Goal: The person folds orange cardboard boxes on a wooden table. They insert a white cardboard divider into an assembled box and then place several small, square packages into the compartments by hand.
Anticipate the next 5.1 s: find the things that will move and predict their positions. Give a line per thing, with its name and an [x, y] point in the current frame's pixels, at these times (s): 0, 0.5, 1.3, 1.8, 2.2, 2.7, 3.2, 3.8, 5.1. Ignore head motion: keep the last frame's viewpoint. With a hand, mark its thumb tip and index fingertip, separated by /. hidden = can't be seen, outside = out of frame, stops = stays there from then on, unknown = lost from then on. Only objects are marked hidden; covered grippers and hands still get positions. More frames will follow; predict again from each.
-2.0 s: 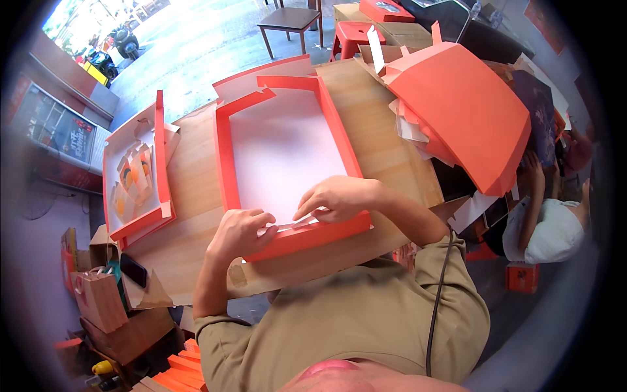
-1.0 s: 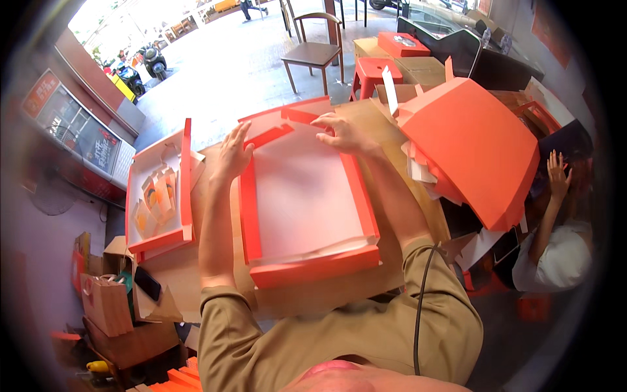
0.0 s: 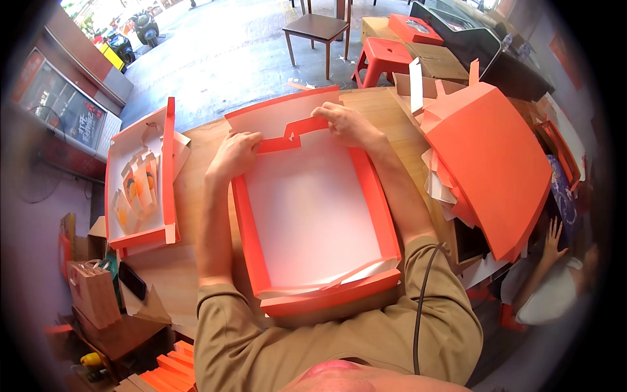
orange cardboard box tray with white interior: [311, 210] [313, 212] [310, 203] [305, 200] [305, 198] [306, 205] [308, 206] [311, 210] [311, 216]
left hand: [255, 143]/[255, 146] [261, 145]/[260, 148] [248, 133]/[250, 129] [249, 137]/[233, 129] [234, 127]/[221, 123] [242, 142]/[240, 130] [241, 156]/[232, 146] [254, 149]/[251, 146] [253, 157]/[249, 158]
right hand: [333, 124]/[315, 116] [331, 128]/[315, 125] [339, 123]/[318, 108] [337, 119]/[345, 88] [328, 112]/[339, 88] [331, 113]/[334, 110] [336, 116]/[343, 112] [356, 128]/[347, 122] [342, 132]/[329, 124]

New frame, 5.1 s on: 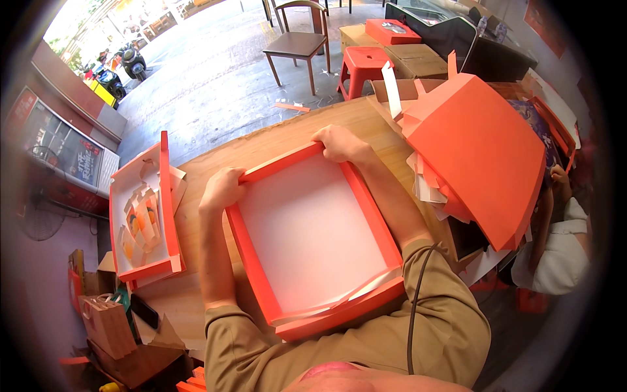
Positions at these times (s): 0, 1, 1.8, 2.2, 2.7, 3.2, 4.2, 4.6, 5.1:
orange cardboard box tray with white interior: [309, 233] [299, 217] [286, 220] [285, 211] [291, 216] [288, 214] [286, 213] [290, 210] [289, 209]
left hand: [246, 184]/[242, 185] [228, 173]/[224, 172] [227, 158]/[223, 141] [312, 258]/[317, 243] [313, 254]/[318, 251] [307, 257]/[315, 260] [273, 298]/[271, 265] [271, 292]/[259, 264] [272, 289]/[263, 261]
right hand: [328, 147]/[315, 142] [310, 154]/[310, 124] [362, 258]/[361, 239] [360, 257]/[345, 249] [360, 259]/[343, 248] [354, 262]/[336, 239] [352, 251]/[333, 223] [357, 237]/[354, 186] [351, 234]/[350, 198]

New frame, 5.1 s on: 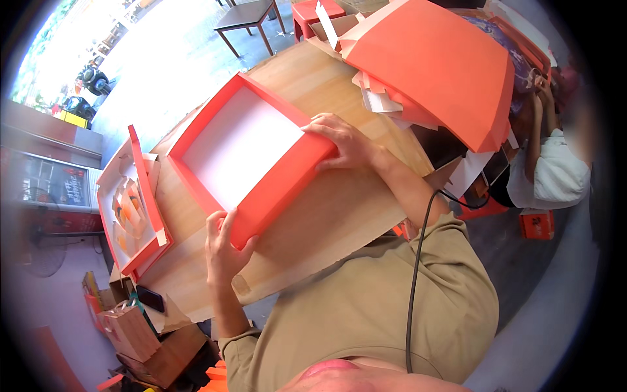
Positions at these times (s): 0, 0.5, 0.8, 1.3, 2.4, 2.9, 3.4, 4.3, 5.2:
orange cardboard box tray with white interior: [248, 154] [249, 153] [249, 151] [248, 153] [242, 128] [240, 131] [237, 131] [236, 121] [237, 122]
left hand: [253, 239]/[236, 211] [257, 233]/[250, 224] [259, 232]/[252, 224] [270, 229]/[256, 222] [253, 200]/[247, 197] [252, 201]/[249, 195] [249, 200]/[250, 194] [258, 179]/[239, 185] [263, 178]/[243, 182]
right hand: [316, 167]/[304, 130] [315, 175]/[321, 158] [306, 190]/[313, 173] [307, 191]/[314, 172] [305, 159]/[302, 152] [309, 158]/[304, 150] [308, 147]/[298, 147] [289, 161]/[294, 139] [291, 160]/[300, 140]

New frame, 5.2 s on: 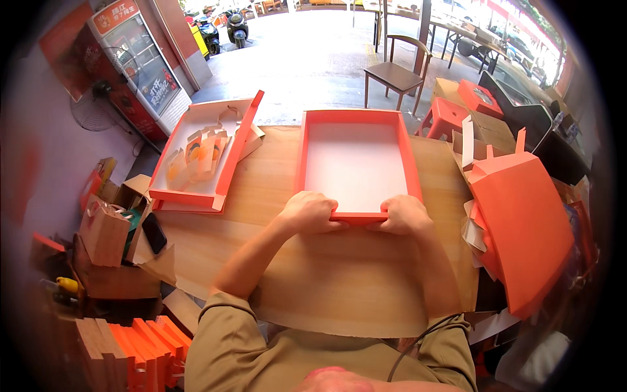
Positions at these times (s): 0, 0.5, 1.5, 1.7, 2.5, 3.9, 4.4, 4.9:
left hand: [344, 226]/[323, 216] [344, 225]/[325, 215] [334, 218]/[317, 208] [334, 219]/[317, 208] [332, 219]/[316, 208] [198, 185]/[193, 181] [215, 188]/[206, 185] [218, 193]/[209, 195]
right hand: [374, 229]/[389, 218] [378, 227]/[391, 217] [367, 229]/[377, 217] [367, 229]/[377, 216] [372, 224]/[378, 217] [374, 226]/[385, 210] [372, 224]/[385, 209] [310, 208]/[321, 192]

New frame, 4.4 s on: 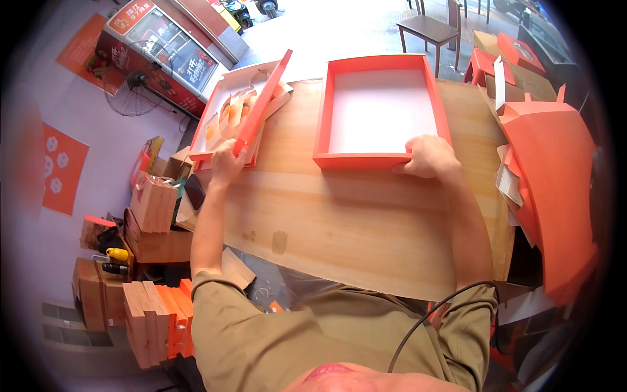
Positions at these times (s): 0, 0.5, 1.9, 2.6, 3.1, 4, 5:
orange cardboard box tray with white interior: [380, 113] [335, 148] stops
orange box holding small packages: [235, 116] [232, 119] [222, 117] [233, 123] stops
white six-compartment cardboard divider: [278, 99] [278, 99] [278, 99] [374, 125] [365, 127] [335, 143] [362, 142]
left hand: [246, 147]/[238, 145] [247, 151]/[239, 153] [249, 149]/[240, 150] [267, 163]/[258, 158] [278, 148]/[266, 133] [268, 152]/[278, 138] [268, 144]/[277, 135]
right hand: [399, 172]/[415, 157] [327, 153]/[340, 137] [327, 77]/[315, 77] [439, 93]/[437, 84] [427, 101]/[429, 77] [425, 85]/[414, 79] [444, 94]/[450, 110]

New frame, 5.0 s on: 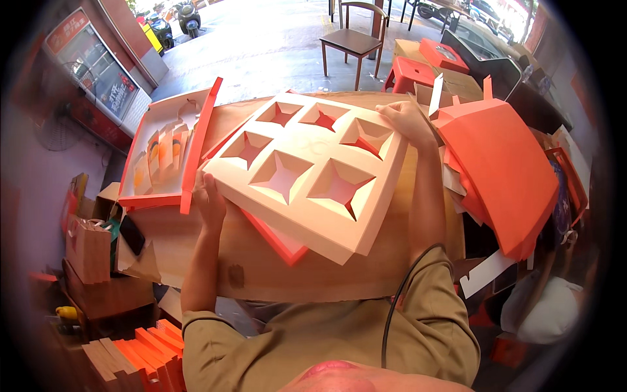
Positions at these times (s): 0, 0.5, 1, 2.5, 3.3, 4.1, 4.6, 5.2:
orange cardboard box tray with white interior: [286, 186] [286, 186] [286, 186] [286, 186] [308, 161] [315, 158] stops
white six-compartment cardboard divider: [306, 162] [306, 166] [306, 163] [301, 128] [320, 147] [319, 153] stops
left hand: [206, 173]/[212, 162] [198, 163]/[212, 156] [213, 167]/[220, 156] [210, 137]/[219, 132] [230, 140]/[234, 141] [236, 148]/[231, 137] [238, 162]/[228, 137] [234, 167]/[225, 152]
right hand: [381, 107]/[385, 121] [376, 116]/[409, 131] [376, 93]/[389, 118] [390, 80]/[372, 84] [414, 111]/[396, 115] [408, 125]/[395, 124] stops

